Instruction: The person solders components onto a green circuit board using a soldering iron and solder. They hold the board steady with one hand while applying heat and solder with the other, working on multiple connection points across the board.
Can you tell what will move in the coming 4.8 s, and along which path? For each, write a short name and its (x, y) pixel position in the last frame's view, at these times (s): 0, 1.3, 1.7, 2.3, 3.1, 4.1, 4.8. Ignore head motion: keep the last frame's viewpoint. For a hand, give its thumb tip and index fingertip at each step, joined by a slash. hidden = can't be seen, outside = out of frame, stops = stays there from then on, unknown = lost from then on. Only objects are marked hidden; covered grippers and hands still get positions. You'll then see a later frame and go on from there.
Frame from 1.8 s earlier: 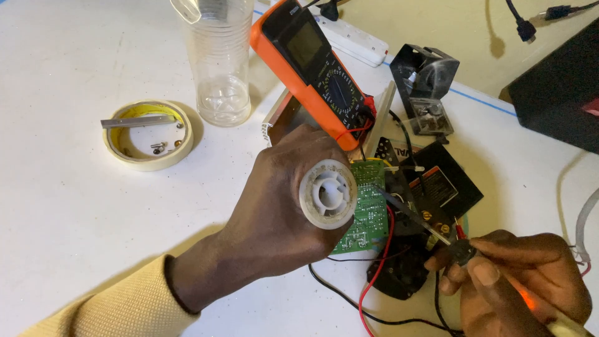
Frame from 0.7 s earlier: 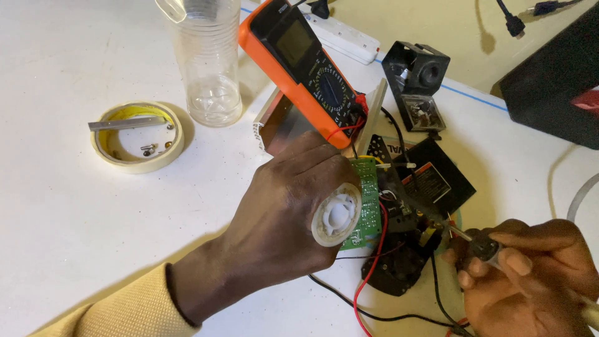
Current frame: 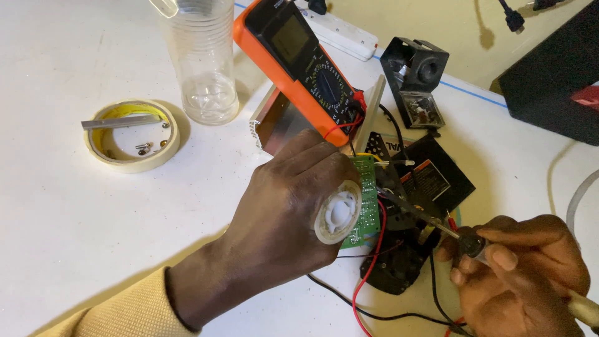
soldering iron: (473, 245) (471, 243) (490, 239) (472, 239) stops
white solder spool: (338, 212) (333, 204) (333, 204) (339, 206) (338, 207) (342, 206) (334, 198)
left hand: (330, 208)/(342, 192) (332, 198)/(341, 192) (333, 195)/(344, 191) (332, 198)/(347, 187) (333, 203)/(345, 190) (334, 205)/(349, 186) (335, 199)/(338, 189)
right hand: (495, 253)/(490, 236) (494, 257)/(493, 238) (518, 250)/(512, 229) (492, 246)/(494, 235) stops

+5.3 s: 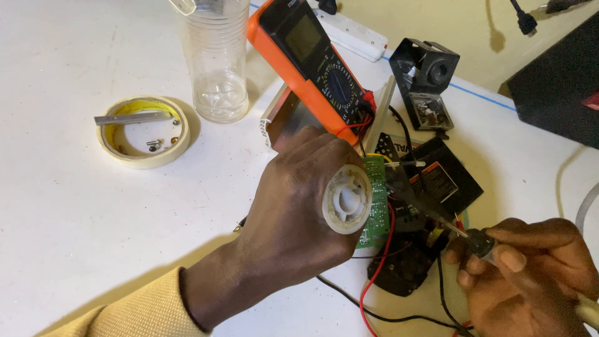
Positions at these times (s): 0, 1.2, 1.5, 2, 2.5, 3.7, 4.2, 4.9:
soldering iron: (480, 243) (481, 249) (478, 248) (477, 248) (476, 248) hidden outside (493, 186)
white solder spool: (346, 199) (352, 207) (352, 208) (353, 207) (338, 187) (251, 102) (282, 108) (356, 199)
left hand: (343, 203)/(351, 191) (345, 206)/(361, 192) (346, 205)/(362, 189) (347, 205)/(362, 187) (356, 194)/(360, 184) (297, 134)/(270, 88) (328, 142)/(310, 108) (397, 251)/(386, 203)
right hand: (502, 254)/(497, 236) (504, 264)/(487, 246) (509, 261)/(501, 244) (499, 261)/(489, 245) (498, 265)/(500, 246) outside/(590, 227) (590, 143)/(575, 126) (434, 228)/(471, 186)

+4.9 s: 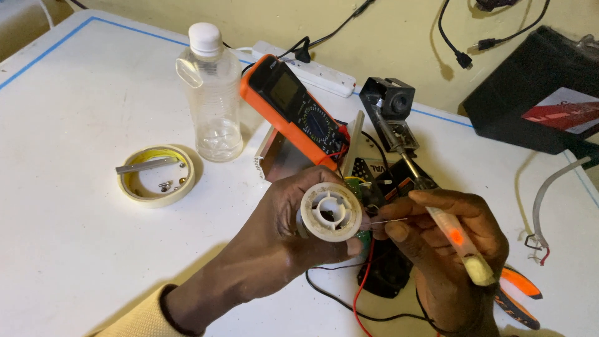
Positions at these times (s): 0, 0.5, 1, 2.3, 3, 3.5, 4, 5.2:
soldering iron: (431, 193) (437, 194) (410, 197) (433, 196) (456, 189) (470, 222) (457, 272) (426, 260)
white solder spool: (329, 213) (341, 211) (375, 263) hidden hidden hidden (253, 283) (253, 283)
strand of solder wire: (382, 222) (388, 244) (439, 285) (373, 228) (305, 233) (313, 224) (324, 215) (324, 216)
left hand: (362, 248)/(352, 213) (358, 244)/(347, 205) (389, 312)/(408, 241) (352, 245)/(323, 253) (322, 237)/(312, 255) (320, 226)/(319, 227) (318, 221)/(316, 225) (317, 228)/(315, 234)
right hand: (394, 230)/(417, 194) (404, 226)/(425, 199) (397, 236)/(408, 205) (417, 219)/(427, 205) (428, 211)/(444, 201) (497, 240)/(475, 207) (460, 271)/(458, 275) (441, 264)/(433, 246)

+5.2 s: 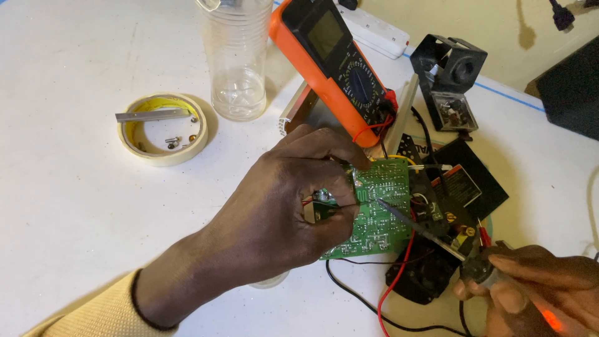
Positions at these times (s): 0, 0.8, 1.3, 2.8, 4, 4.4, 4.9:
left hand: (352, 216)/(351, 225) (350, 212)/(346, 218) (348, 212)/(344, 217) (346, 212)/(338, 216) (352, 207)/(346, 214) stops
right hand: (502, 278)/(492, 254) (508, 278)/(499, 263) (502, 278)/(492, 260) (506, 278)/(492, 261) (492, 271)/(474, 281) (507, 269)/(494, 252) (498, 265)/(483, 255)

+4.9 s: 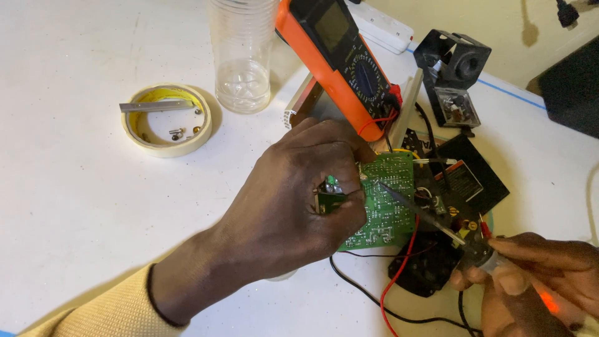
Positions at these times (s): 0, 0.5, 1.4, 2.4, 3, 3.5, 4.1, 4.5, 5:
soldering iron: (480, 254) (480, 253) (480, 253) (483, 252) (495, 249) (508, 240) (530, 225) (510, 251) (501, 252)
strand of solder wire: (369, 186) (369, 186) (368, 186) (368, 187) (370, 186) (371, 186) (377, 197) stops
left hand: (356, 202)/(351, 205) (355, 203)/(350, 205) (354, 205)/(349, 205) (356, 203)/(350, 208) (357, 199)/(350, 203) (362, 198)/(351, 204) (365, 205)/(359, 211) (371, 203)/(367, 206) (366, 201)/(366, 206)
right hand: (499, 259)/(484, 250) (501, 258)/(492, 246) (502, 260)/(498, 245) (509, 261)/(497, 242) (512, 241)/(481, 268) outside/(538, 235) (584, 242)/(548, 222) (539, 270)/(542, 251) (525, 263)/(525, 245)

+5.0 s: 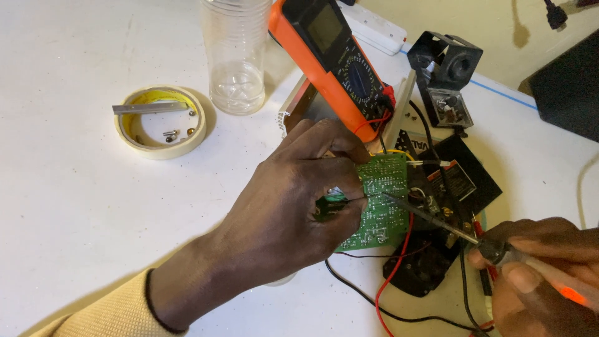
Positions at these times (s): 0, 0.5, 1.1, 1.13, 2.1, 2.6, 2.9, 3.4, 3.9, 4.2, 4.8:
soldering iron: (493, 250) (491, 251) (486, 263) (486, 263) (482, 236) (482, 234) (481, 235) stops
strand of solder wire: (373, 196) (370, 195) (367, 194) (367, 194) (363, 184) stops
left hand: (360, 201)/(359, 206) (360, 199)/(357, 204) (360, 197)/(356, 204) (359, 198)/(356, 204) (353, 192)/(349, 201) (351, 194)/(346, 203) (350, 194)/(347, 204) (345, 201)/(343, 205) (345, 201)/(340, 204) (346, 197)/(340, 201) (350, 197)/(345, 201)
right hand: (517, 261)/(517, 243) (517, 263)/(516, 241) (502, 271)/(506, 256) (501, 267)/(505, 253) (512, 250)/(505, 230) (514, 243)/(506, 226) (515, 245)/(501, 233) (514, 245)/(505, 226) (512, 244)/(491, 237) (515, 245)/(501, 234) (512, 250)/(494, 241)

